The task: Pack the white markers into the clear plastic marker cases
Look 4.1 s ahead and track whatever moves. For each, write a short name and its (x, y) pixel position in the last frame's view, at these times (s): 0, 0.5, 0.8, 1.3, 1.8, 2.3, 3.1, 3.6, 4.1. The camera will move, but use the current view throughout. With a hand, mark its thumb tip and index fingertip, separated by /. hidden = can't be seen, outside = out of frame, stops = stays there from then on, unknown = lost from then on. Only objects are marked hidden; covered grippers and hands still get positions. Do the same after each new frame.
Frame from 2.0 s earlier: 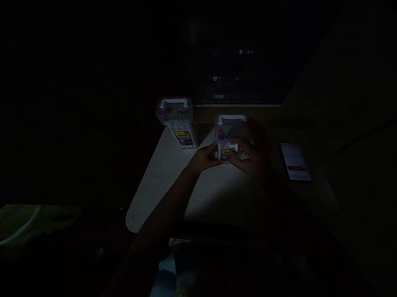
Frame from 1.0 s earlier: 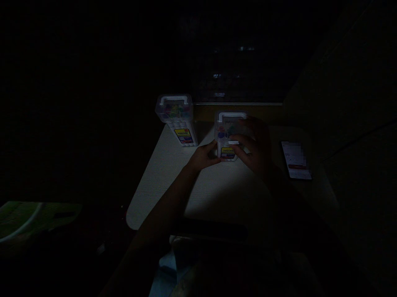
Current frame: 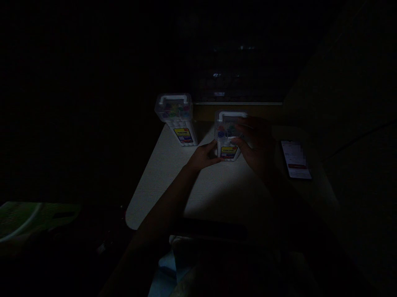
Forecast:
clear plastic marker case with white handle: (230, 136) (230, 136) (233, 133) (241, 129) (244, 127) (250, 125) stops
clear plastic marker case with white handle: (177, 120) (177, 120) (177, 120) (182, 119) (212, 126) (222, 124) (218, 123) stops
small bunch of white markers: (228, 142) (228, 142) (232, 139) (239, 136) (242, 134) (246, 131) stops
large bunch of white markers with bright caps: (179, 123) (179, 123) (179, 123) (183, 122) (212, 129) (222, 127) (217, 126) stops
left hand: (224, 161)/(220, 142) (224, 160)/(221, 144) (213, 151)/(210, 144) (197, 136)/(179, 122) (216, 145)/(207, 131) (225, 144)/(216, 129) (221, 141)/(208, 127) stops
right hand: (232, 137)/(231, 128) (233, 137)/(231, 128) (237, 137)/(236, 124) (247, 134)/(249, 120) (251, 131)/(252, 116) (253, 130)/(267, 107) (251, 134)/(274, 102) (250, 129)/(252, 121) (249, 129)/(251, 127)

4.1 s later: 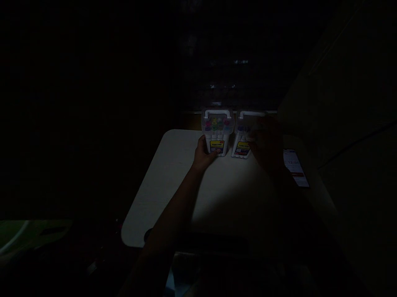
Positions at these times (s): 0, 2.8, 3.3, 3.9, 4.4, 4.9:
clear plastic marker case with white handle: (247, 135) (218, 168) (220, 165) (205, 167) (196, 167) (187, 167)
small bunch of white markers: (245, 141) (226, 172) (232, 171) (231, 171) (234, 172) (234, 174)
left hand: (221, 151)/(208, 135) (213, 169)/(223, 159) (218, 165)/(228, 156) (199, 169)/(211, 158) (187, 171)/(203, 156) (177, 173)/(192, 153)
right hand: (246, 140)/(248, 138) (236, 185)/(229, 154) (238, 184)/(230, 168) (241, 180)/(233, 165) (242, 179)/(238, 166) (243, 181)/(237, 165)

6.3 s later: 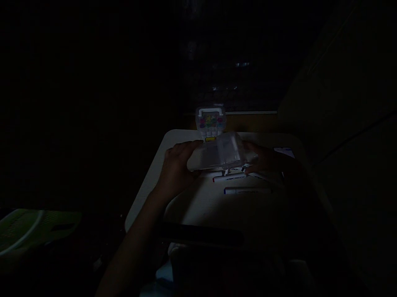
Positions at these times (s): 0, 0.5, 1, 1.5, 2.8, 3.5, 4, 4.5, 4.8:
clear plastic marker case with white handle: (215, 154) (229, 148) (225, 149) (234, 146) (263, 136) (257, 131) (253, 128) stops
clear plastic marker case with white handle: (211, 125) (211, 125) (211, 125) (211, 125) (211, 125) (212, 131) (211, 132) (208, 134) (206, 134)
small bunch of white markers: (239, 177) (236, 171) (235, 173) (234, 177) (228, 176) stops
large bunch of white markers with bright caps: (211, 129) (211, 129) (211, 129) (211, 129) (211, 129) (212, 134) (211, 135) (208, 137) (206, 136)
left hand: (201, 167)/(202, 143) (220, 166)/(212, 142) (216, 166)/(207, 142) (227, 166)/(216, 141) (236, 164)/(237, 144) (214, 158)/(203, 136) (214, 153)/(208, 140) (211, 155)/(207, 142) (211, 156)/(208, 142)
right hand: (244, 172)/(238, 143) (244, 201)/(233, 182) (247, 193)/(240, 183) (244, 185)/(243, 174) (250, 149)/(253, 133) unknown

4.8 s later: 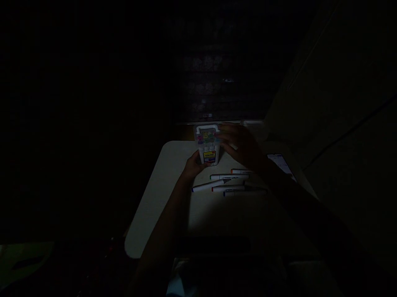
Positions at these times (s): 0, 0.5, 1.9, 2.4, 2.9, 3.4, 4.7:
clear plastic marker case with white handle: (208, 144) (211, 147) (207, 150) (208, 150) (209, 156) (209, 161) (204, 161)
large bunch of white markers with bright caps: (208, 147) (211, 149) (207, 150) (208, 150) (209, 157) (210, 162) (212, 164)
left hand: (212, 165)/(207, 151) (212, 166)/(207, 155) (211, 166)/(203, 156) (211, 166)/(204, 156) (200, 165)/(193, 151) (197, 163)/(200, 152) (184, 161)/(194, 150)
right hand: (223, 143)/(216, 139) (212, 151)/(207, 129) (261, 143)/(264, 135) (264, 137)/(263, 133) unknown

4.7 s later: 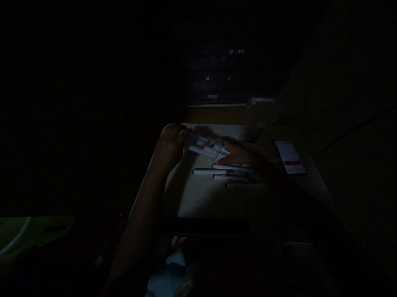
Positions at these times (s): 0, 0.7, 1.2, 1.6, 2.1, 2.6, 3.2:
clear plastic marker case with white handle: (203, 144) (198, 145) (192, 143) (182, 143) (160, 140) (142, 135) (208, 115)
large bunch of white markers with bright caps: (212, 148) (212, 149) (211, 149) (212, 150) (209, 153) (205, 155) (211, 154)
left hand: (182, 143)/(193, 132) (176, 144)/(187, 131) (170, 144)/(181, 131) (161, 145)/(172, 131) (147, 143)/(144, 127) (135, 140)/(116, 121) (208, 135)/(200, 122)
right hand: (219, 164)/(215, 144) (220, 162)/(217, 142) (220, 160)/(216, 142) (222, 159)/(217, 144) (224, 164)/(219, 145) (225, 166)/(218, 146) (227, 161)/(224, 143)

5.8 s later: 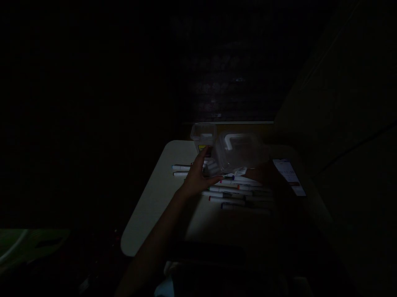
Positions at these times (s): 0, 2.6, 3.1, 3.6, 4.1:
clear plastic marker case with white handle: (234, 154) hidden hidden (185, 158) (188, 158)
white marker with yellow cap: hidden (223, 172) (254, 155) (241, 157) (218, 160)
right hand: (234, 168)/(239, 140) (236, 172)/(228, 172) (245, 156)/(238, 152) (253, 160)/(257, 151) (230, 162)/(225, 156)

